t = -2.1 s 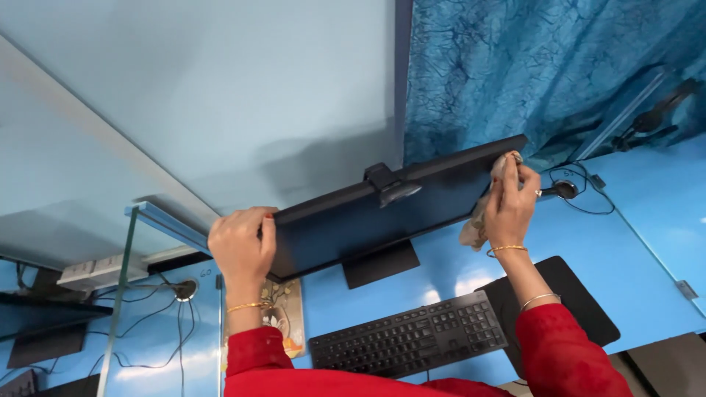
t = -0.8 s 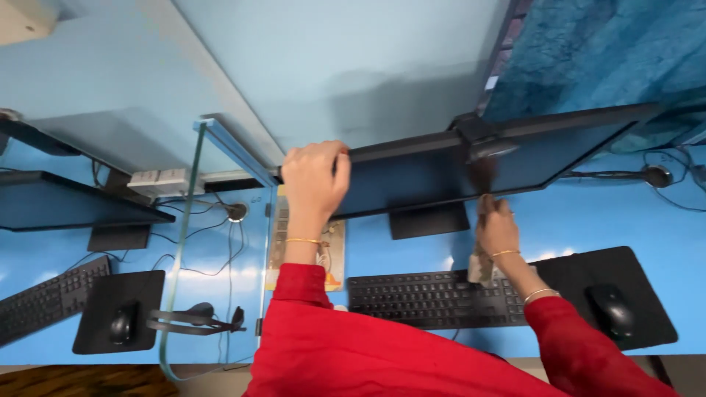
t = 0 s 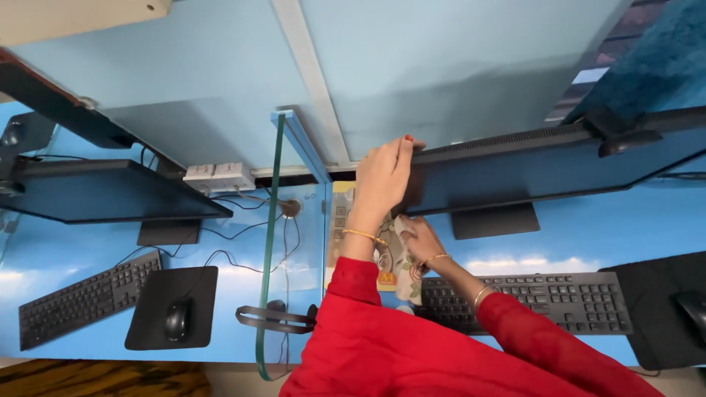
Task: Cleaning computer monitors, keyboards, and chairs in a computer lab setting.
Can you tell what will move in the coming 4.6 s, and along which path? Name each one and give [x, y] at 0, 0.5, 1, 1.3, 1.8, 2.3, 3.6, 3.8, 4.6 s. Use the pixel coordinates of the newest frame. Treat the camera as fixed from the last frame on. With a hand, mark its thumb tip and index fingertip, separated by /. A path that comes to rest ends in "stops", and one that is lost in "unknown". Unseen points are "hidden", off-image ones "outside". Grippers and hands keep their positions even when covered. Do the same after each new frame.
beige floral cleaning cloth: [407, 262] [420, 247] [432, 240] [524, 232] [682, 211] outside [531, 173] [597, 162] [452, 198]
left hand: [408, 137]/[422, 146] [393, 126]/[420, 135] [391, 124]/[411, 133] [389, 122]/[406, 130] [384, 119]/[400, 130] [387, 122]/[404, 131] [399, 127]/[415, 136] [398, 128]/[414, 134] [406, 123]/[424, 131]
right hand: [404, 232]/[401, 214] [415, 199]/[397, 186] [431, 187]/[409, 170] [521, 173]/[494, 179] outside/[679, 160] outside [497, 188]/[506, 168] [591, 158]/[648, 145] [464, 177]/[445, 176]

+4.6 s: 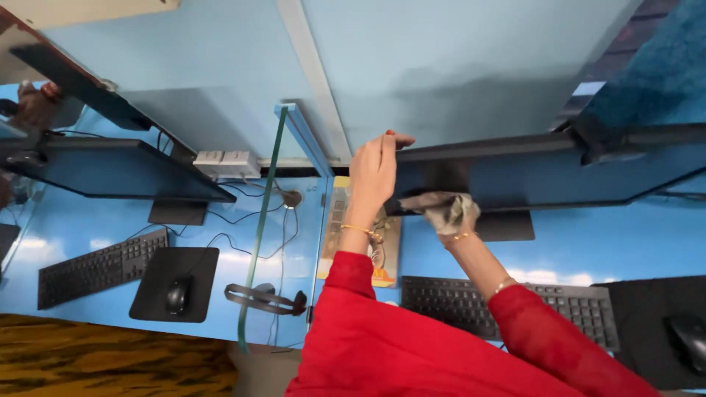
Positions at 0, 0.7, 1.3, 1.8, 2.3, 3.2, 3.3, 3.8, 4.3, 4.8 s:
beige floral cleaning cloth: [443, 210] [491, 174] [357, 159] [416, 211] [500, 263] [687, 149] outside [658, 185] [563, 228] [485, 230]
left hand: [389, 132]/[409, 141] [368, 142]/[402, 147] [310, 150]/[358, 135] [341, 154]/[353, 145] [408, 127]/[401, 108] [562, 149]/[607, 126] [562, 149]/[606, 125] [560, 148]/[592, 124] [550, 153]/[578, 126] [436, 164]/[422, 136]
right hand: [457, 190]/[438, 188] [492, 168]/[514, 131] [361, 173]/[351, 150] [385, 226]/[369, 206] [519, 252]/[502, 235] [676, 141]/[686, 113] outside outside [606, 199]/[588, 196] [519, 205]/[503, 202]

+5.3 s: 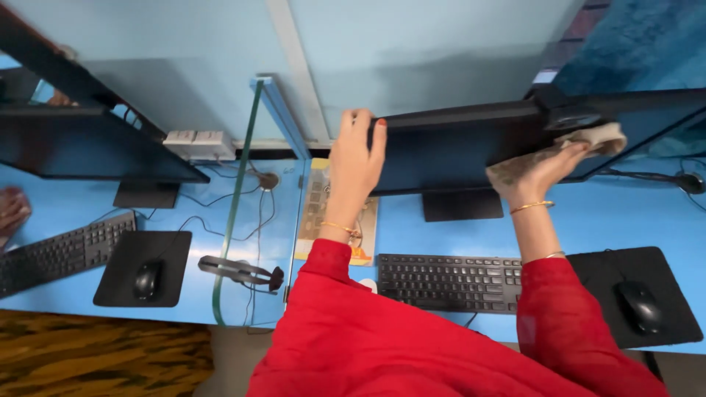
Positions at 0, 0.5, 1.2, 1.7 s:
beige floral cleaning cloth: [552, 154] [430, 175] [509, 186] [398, 203]
right hand: [580, 149]/[574, 136] [402, 184]/[410, 161] [553, 167]/[551, 170] [426, 198]/[409, 189]

